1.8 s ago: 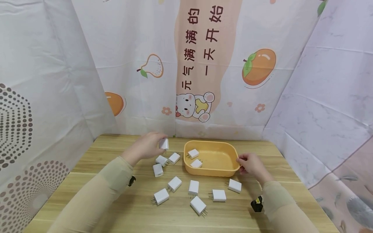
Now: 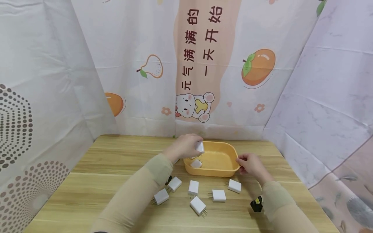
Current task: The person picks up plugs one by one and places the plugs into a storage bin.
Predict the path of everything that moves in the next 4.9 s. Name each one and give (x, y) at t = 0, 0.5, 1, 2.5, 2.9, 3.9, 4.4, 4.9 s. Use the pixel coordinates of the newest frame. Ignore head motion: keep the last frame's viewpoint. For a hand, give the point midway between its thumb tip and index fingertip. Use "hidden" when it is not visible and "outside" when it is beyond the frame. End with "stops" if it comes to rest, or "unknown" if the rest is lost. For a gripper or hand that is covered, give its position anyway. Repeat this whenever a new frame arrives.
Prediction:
white plug: (200, 146) (202, 147) (205, 151) (209, 165) stops
left hand: (206, 148) (209, 149) (211, 152) (212, 158) (212, 158) (204, 150) (195, 146) (181, 145)

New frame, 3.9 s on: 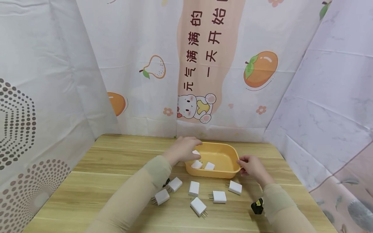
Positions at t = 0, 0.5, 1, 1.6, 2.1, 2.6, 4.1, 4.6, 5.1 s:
left hand: (205, 151) (196, 147) (182, 146) (165, 147) (164, 150) (163, 154) (161, 171) (160, 174) (161, 176)

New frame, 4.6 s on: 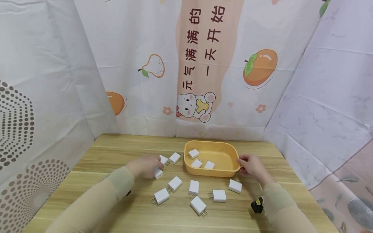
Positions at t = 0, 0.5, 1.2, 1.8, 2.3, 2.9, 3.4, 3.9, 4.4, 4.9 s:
white plug: (158, 173) (159, 173) (159, 173) (159, 173) (160, 170) (161, 159) (160, 155) (161, 154) (170, 152) (179, 149)
left hand: (160, 173) (160, 175) (161, 175) (162, 176) (163, 172) (166, 162) (164, 158) (167, 157) (175, 155) (185, 151)

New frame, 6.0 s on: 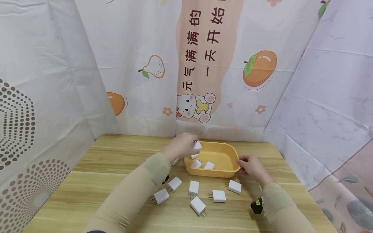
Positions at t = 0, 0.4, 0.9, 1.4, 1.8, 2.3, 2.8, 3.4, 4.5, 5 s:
white plug: (197, 146) (198, 148) (198, 152) (199, 155) (199, 158) (198, 160) (197, 161) stops
left hand: (202, 148) (202, 151) (201, 156) (202, 159) (201, 162) (201, 163) (202, 163) (201, 156) (176, 151) (170, 150)

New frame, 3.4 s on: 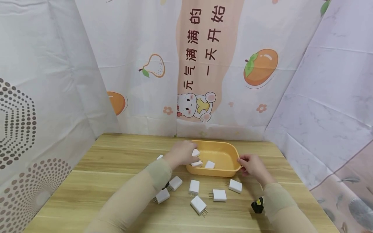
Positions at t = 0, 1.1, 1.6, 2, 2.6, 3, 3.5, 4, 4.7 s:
left hand: (201, 155) (177, 150) (170, 149) (169, 150) (169, 154) (170, 158) (169, 160) (169, 163) (170, 163)

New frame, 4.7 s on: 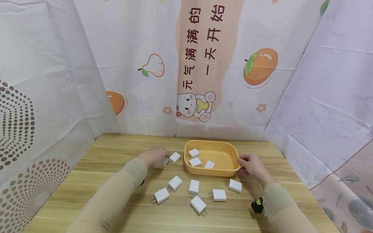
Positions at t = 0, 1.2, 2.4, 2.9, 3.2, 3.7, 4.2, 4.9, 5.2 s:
white plug: (164, 161) (164, 161) (166, 158) (169, 156) (171, 155) (170, 155) (171, 155) (173, 154) (176, 152)
left hand: (169, 163) (169, 164) (170, 160) (175, 157) (176, 156) (176, 156) (176, 156) (179, 156) (183, 154)

